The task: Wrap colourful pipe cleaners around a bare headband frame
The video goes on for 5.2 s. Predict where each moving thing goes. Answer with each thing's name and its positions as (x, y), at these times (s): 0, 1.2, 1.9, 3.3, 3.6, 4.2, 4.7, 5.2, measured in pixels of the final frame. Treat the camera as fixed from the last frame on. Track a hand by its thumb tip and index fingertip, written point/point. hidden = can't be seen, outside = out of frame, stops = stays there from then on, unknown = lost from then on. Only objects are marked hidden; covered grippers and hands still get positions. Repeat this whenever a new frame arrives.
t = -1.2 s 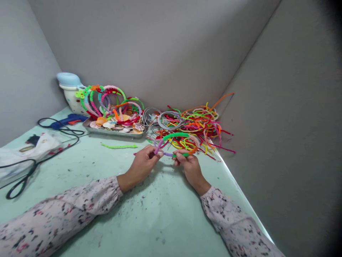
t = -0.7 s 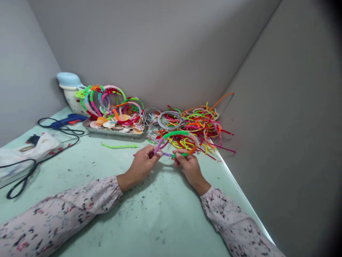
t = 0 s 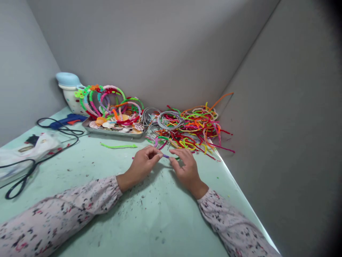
headband wrapped in multicoloured pipe cleaners: (172, 141) (175, 131) (180, 127) (175, 134) (174, 137) (172, 141) stops
purple pipe cleaner: (165, 156) (163, 157) (162, 158) (158, 167) (157, 169) (161, 170) (166, 167) (171, 163)
magenta pipe cleaner: (134, 158) (134, 160) (131, 166) (131, 162) stops
right hand: (172, 158)/(170, 152) (168, 162)/(165, 157) (170, 162)/(165, 155) (169, 160)/(167, 157) (169, 161)/(166, 159) (168, 162)/(166, 161) stops

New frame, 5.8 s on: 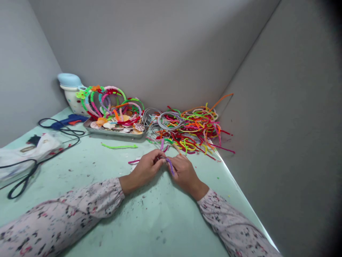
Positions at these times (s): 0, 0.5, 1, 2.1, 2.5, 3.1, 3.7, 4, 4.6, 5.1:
headband wrapped in multicoloured pipe cleaners: (171, 142) (171, 143) (170, 144) (171, 144) (171, 144) (170, 143) (170, 143) (170, 142) (173, 137) (173, 135)
purple pipe cleaner: (170, 165) (172, 160) (172, 160) (176, 155) (177, 154) (169, 153) (169, 152) (168, 152) (167, 149) (166, 149)
left hand: (164, 160)/(166, 159) (164, 160)/(164, 162) (165, 160)/(163, 162) (166, 162)/(166, 163) (165, 162)/(166, 163) (163, 158)/(162, 159) (163, 158)/(162, 160) (163, 158)/(161, 160) stops

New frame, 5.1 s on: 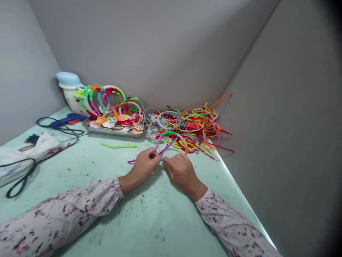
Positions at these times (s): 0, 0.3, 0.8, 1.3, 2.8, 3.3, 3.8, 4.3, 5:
purple pipe cleaner: (166, 148) (166, 149) (167, 150) (165, 153) stops
left hand: (161, 158)/(159, 160) (161, 158)/(160, 156) (161, 158)/(164, 157) (160, 158)/(165, 157) (160, 156)/(165, 156) stops

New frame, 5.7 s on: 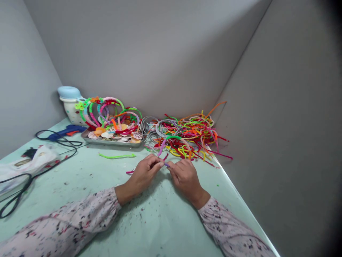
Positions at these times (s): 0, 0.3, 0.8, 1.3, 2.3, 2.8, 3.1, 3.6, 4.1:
headband wrapped in multicoloured pipe cleaners: (175, 138) (176, 137) (176, 138) (170, 152) (175, 152) (181, 148) stops
purple pipe cleaner: (166, 164) (166, 164) (166, 164) (165, 166) (166, 164) (171, 158) (171, 158) (170, 159) (173, 157)
magenta pipe cleaner: (131, 172) (131, 172) (130, 174) (130, 175) (162, 168) (152, 146) (154, 128) (161, 126) (151, 132)
left hand: (163, 163)/(164, 166) (163, 163)/(163, 167) (163, 163)/(162, 168) (163, 164)/(164, 168) (157, 171)/(159, 169) (147, 141)/(152, 141) (149, 123)/(154, 124) (159, 124)/(158, 123) (171, 157)/(174, 155)
right hand: (170, 168)/(167, 164) (170, 169)/(167, 164) (170, 168)/(166, 164) (168, 170)/(165, 165) (176, 163)/(174, 162) (182, 160)/(181, 158) (182, 160)/(180, 157) (181, 160)/(179, 158) (180, 161)/(177, 159)

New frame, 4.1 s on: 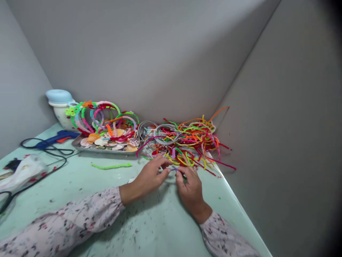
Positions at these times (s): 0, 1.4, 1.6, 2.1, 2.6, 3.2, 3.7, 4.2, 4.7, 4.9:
purple pipe cleaner: (172, 169) (159, 186) (158, 185) (160, 185) (161, 184) (160, 183) (161, 182) (162, 174) (163, 170) (164, 168)
left hand: (169, 169)/(173, 166) (167, 172)/(162, 178) (168, 171)/(161, 178) (164, 175)/(164, 179) (171, 175)/(169, 174) (168, 174)/(169, 174) (168, 174)/(168, 175) (170, 175)/(166, 177) (168, 173)/(168, 174) (168, 173)/(168, 175)
right hand: (179, 173)/(176, 172) (171, 178)/(169, 177) (171, 178)/(168, 177) (172, 177)/(170, 177) (174, 176)/(171, 176) (173, 176)/(170, 176) stops

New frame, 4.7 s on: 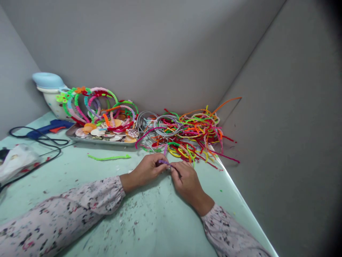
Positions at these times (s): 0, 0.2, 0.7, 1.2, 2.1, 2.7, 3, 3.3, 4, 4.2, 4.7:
headband wrapped in multicoloured pipe cleaners: (175, 146) (175, 146) (174, 145) (176, 141) (177, 139) (179, 139) (180, 140) (180, 141) (180, 138) stops
purple pipe cleaner: (163, 162) (165, 160) (165, 157) (166, 157) (164, 153) (167, 152) (170, 153) (169, 153) (169, 152) (169, 153) (170, 160)
left hand: (168, 165)/(169, 167) (168, 166)/(168, 167) (167, 165)/(165, 167) (168, 163)/(165, 166) (169, 161)/(163, 167) (170, 161)/(165, 160) (168, 163)/(166, 159) (167, 162)/(170, 160) stops

